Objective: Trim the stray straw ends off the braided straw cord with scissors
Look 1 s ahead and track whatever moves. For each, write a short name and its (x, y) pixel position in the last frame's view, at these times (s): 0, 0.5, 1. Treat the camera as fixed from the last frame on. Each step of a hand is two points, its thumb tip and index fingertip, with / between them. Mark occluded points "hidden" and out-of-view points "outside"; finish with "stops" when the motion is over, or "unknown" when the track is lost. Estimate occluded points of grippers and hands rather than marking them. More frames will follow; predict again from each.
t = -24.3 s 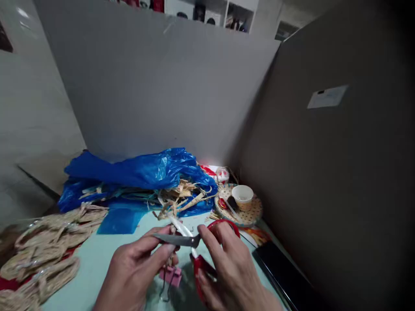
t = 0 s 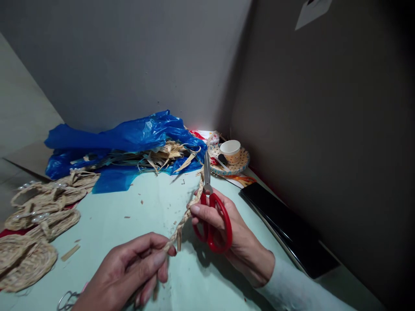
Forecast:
red-handled scissors: (210, 207) (230, 187) (223, 193)
braided straw cord: (187, 214) (190, 206) (182, 213)
right hand: (192, 202)/(198, 200) (217, 179)/(221, 181) (207, 185)/(210, 189)

